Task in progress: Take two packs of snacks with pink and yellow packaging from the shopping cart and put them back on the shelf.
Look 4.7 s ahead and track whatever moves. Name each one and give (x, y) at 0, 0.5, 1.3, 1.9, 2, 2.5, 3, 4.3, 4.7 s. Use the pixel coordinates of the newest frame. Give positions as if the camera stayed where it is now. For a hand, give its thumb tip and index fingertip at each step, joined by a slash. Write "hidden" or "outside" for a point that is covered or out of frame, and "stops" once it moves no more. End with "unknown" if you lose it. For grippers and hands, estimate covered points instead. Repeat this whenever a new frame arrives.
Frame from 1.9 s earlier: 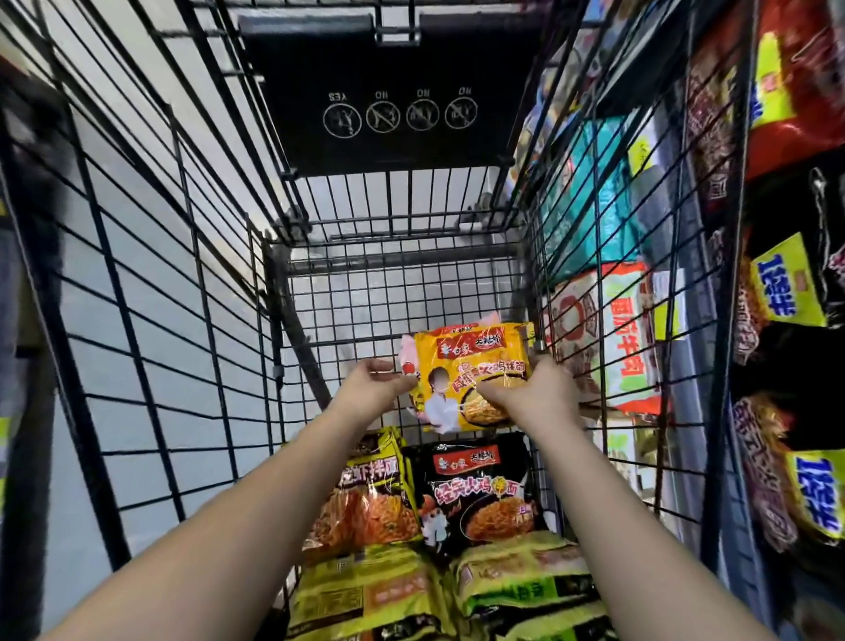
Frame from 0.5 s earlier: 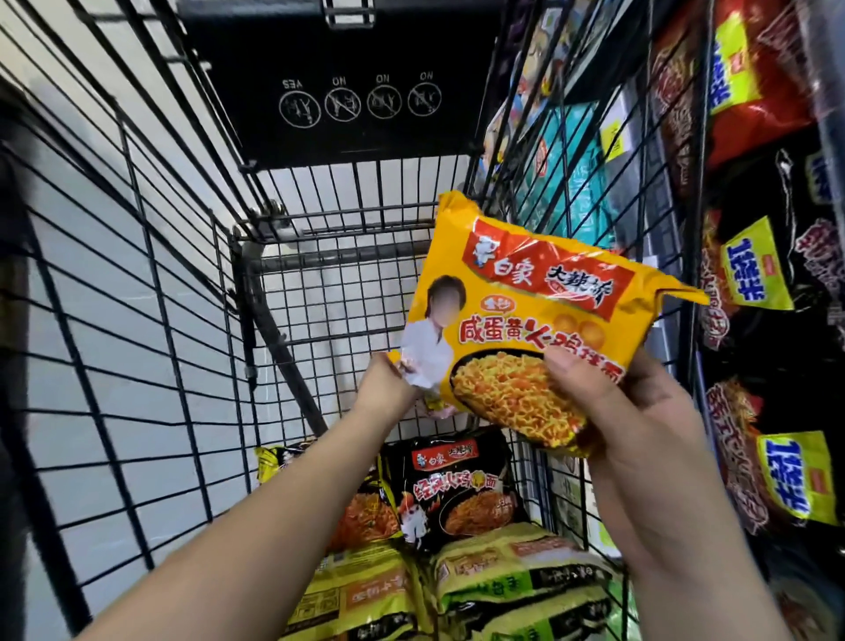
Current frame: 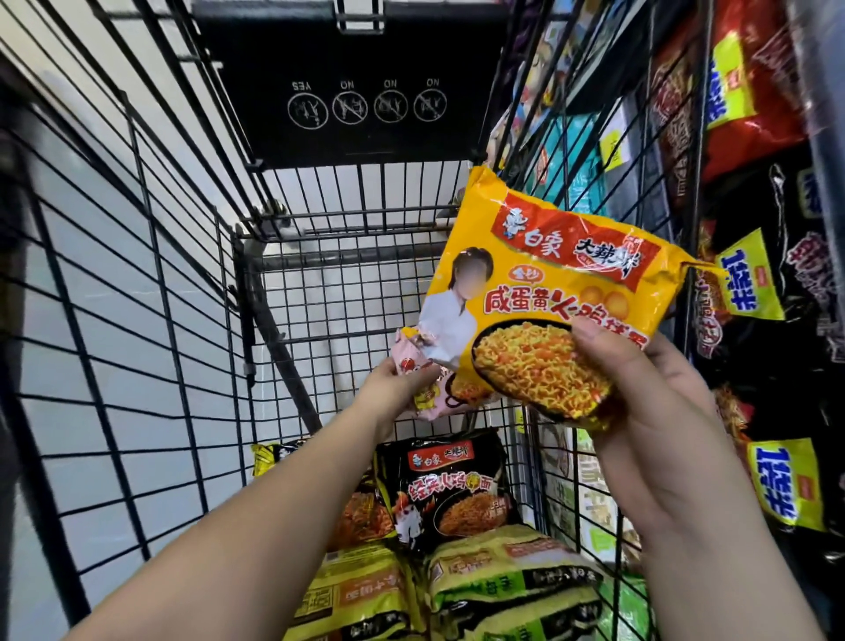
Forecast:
orange-yellow salted egg noodle packet: (557, 299) (536, 292) hidden hidden hidden hidden hidden hidden hidden
pink noodle packet: (438, 377) (399, 347) hidden hidden hidden hidden hidden hidden hidden
left hand: (436, 380)/(426, 367) (394, 358)/(389, 344) unknown
right hand: (582, 334)/(579, 300) (570, 316)/(565, 287) unknown

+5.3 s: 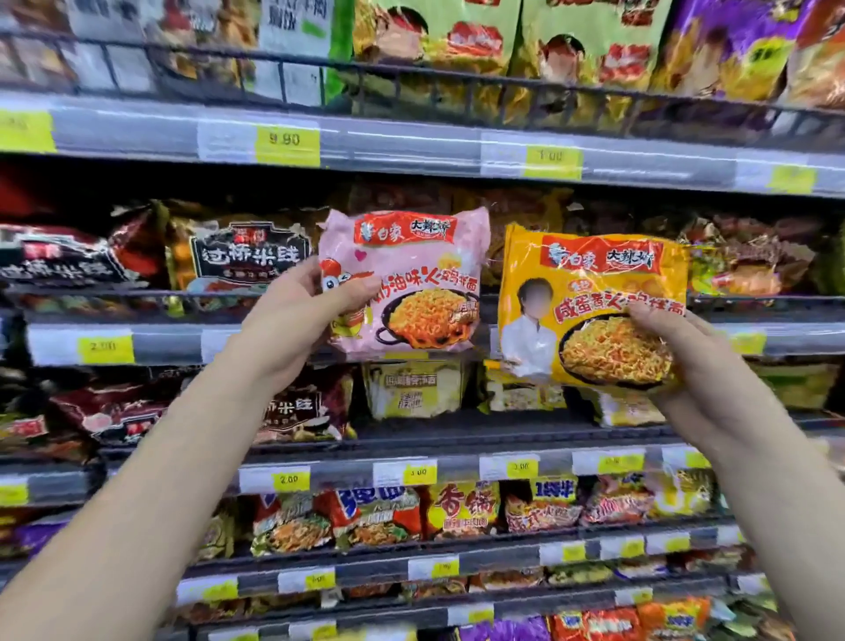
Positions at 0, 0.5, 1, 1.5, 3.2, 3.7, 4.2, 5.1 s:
orange-yellow salted egg noodle packet: (591, 308) (590, 252) (567, 245) (561, 220) (550, 228) (517, 239) (525, 240) (566, 238)
pink noodle packet: (403, 280) (411, 246) (416, 242) (405, 225) hidden (414, 244) (416, 241) (429, 249)
left hand: (376, 285)/(372, 266) (384, 251)/(375, 242) (385, 246)/(386, 242) (384, 235)/(375, 222) unknown
right hand: (629, 307)/(613, 301) (616, 242)/(610, 245) (587, 236)/(577, 236) (579, 225)/(567, 207) (561, 233)/(557, 224) (531, 245)/(534, 230) (534, 244)/(547, 241) (553, 279)/(531, 249)

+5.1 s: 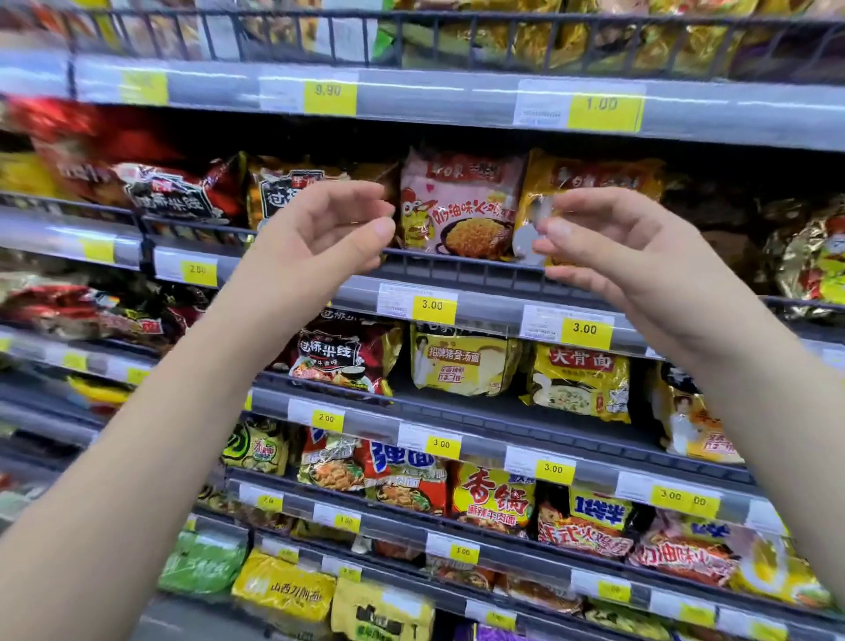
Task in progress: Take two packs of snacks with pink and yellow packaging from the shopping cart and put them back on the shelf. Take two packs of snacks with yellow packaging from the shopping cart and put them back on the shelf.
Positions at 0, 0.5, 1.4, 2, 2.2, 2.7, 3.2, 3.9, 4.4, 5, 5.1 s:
left hand: (386, 229)/(381, 200) (30, 298)/(48, 259) outside outside outside outside outside outside outside outside outside
right hand: (562, 235)/(557, 207) (266, 269)/(261, 235) outside outside outside outside outside outside outside outside outside

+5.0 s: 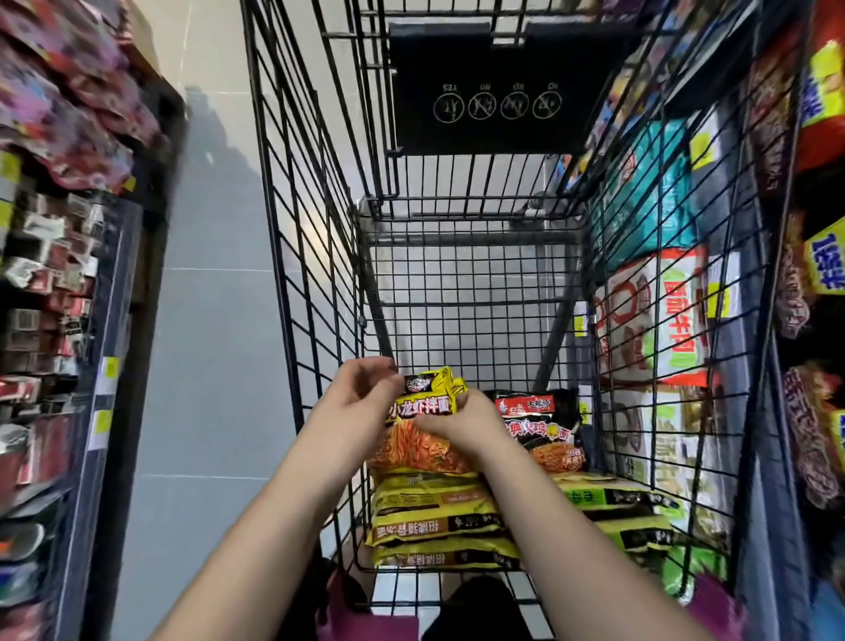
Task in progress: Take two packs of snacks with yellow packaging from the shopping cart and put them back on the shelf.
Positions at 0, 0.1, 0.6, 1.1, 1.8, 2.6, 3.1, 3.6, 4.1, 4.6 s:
yellow crayfish noodle packet: (421, 423) (421, 419) (553, 361) (587, 358) (585, 357) (672, 326) hidden hidden hidden hidden
yellow crayfish noodle packet: hidden hidden (429, 434) (429, 429) (429, 431) (439, 333) outside hidden hidden hidden
left hand: (394, 370)/(394, 360) (394, 371)/(394, 361) (413, 399)/(386, 392) (412, 429)/(390, 430) (429, 424)/(393, 420) (437, 332)/(408, 314) unknown
right hand: (414, 418)/(454, 399) (417, 411)/(456, 391) (566, 364)/(590, 316) (615, 374)/(614, 328) (628, 378)/(612, 324) (710, 346)/(711, 301) unknown

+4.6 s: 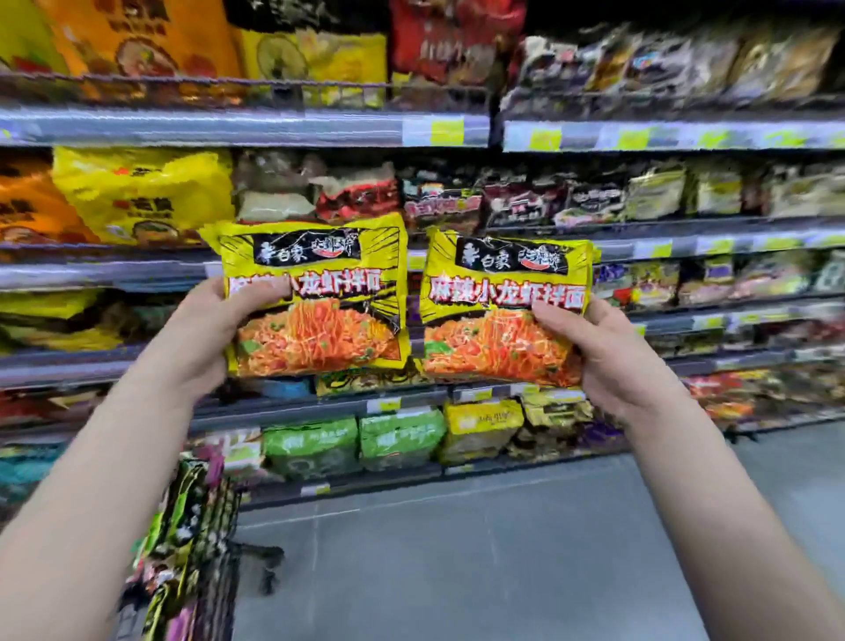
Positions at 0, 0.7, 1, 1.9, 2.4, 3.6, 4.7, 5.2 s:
yellow crayfish noodle packet: (506, 308) outside outside outside outside outside outside outside
yellow crayfish noodle packet: (314, 297) (789, 324) (826, 306) (743, 320) (800, 286) (842, 161) outside outside
left hand: (299, 297)/(298, 286) (839, 319)/(722, 297) outside/(769, 285) (779, 306)/(684, 308) outside/(745, 283) outside/(787, 158) outside outside
right hand: (539, 316)/(526, 296) outside outside outside outside outside outside outside

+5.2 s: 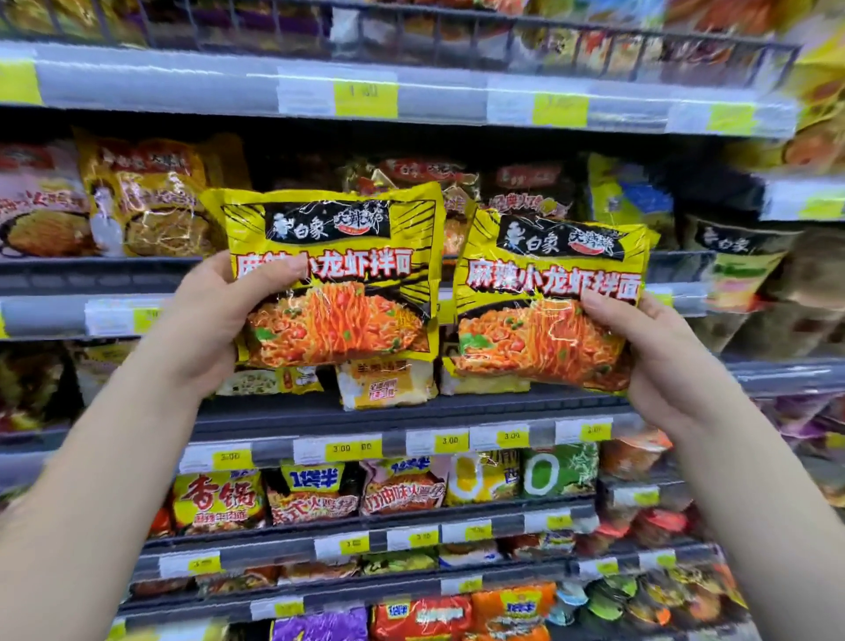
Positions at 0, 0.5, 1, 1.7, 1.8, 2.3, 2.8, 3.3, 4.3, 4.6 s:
yellow crayfish noodle packet: (549, 300) (502, 318) (385, 317) (406, 325) (409, 326) (418, 339) (419, 339) (454, 335) (481, 334) (475, 339)
yellow crayfish noodle packet: (333, 276) (305, 326) (177, 312) (190, 321) (192, 325) (196, 347) (186, 353) (231, 365) (114, 256) (117, 234)
left hand: (303, 268)/(299, 254) (281, 314)/(276, 296) (121, 295)/(157, 281) (140, 300)/(164, 290) (140, 305)/(168, 293) (151, 325)/(166, 313) (132, 335)/(160, 319) (190, 347)/(194, 327) (58, 233)/(64, 226) (76, 206)/(69, 213)
right hand: (587, 300)/(569, 282) (536, 316)/(516, 301) (414, 315)/(406, 296) (436, 323)/(431, 299) (439, 324)/(433, 302) (452, 338)/(439, 316) (449, 337)/(439, 312) (486, 330)/(470, 306) (515, 329)/(496, 310) (511, 334)/(491, 314)

